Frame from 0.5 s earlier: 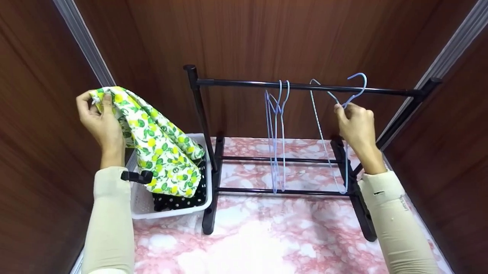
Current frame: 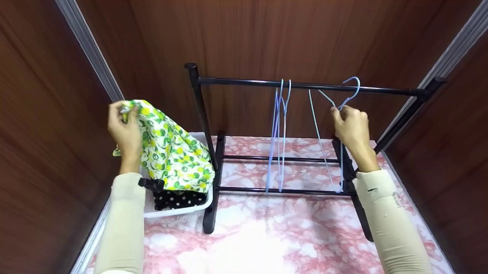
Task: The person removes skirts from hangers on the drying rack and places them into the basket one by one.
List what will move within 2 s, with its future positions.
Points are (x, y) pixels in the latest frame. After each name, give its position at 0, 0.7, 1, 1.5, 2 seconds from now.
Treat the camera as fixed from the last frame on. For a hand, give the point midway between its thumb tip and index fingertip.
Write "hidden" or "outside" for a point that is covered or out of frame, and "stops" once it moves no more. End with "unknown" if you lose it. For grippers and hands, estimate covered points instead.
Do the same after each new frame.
lemon-print skirt: (169, 151) (189, 161) (185, 165) (179, 164) (178, 164)
left hand: (139, 102) (189, 130) (196, 141) (197, 150) (202, 159)

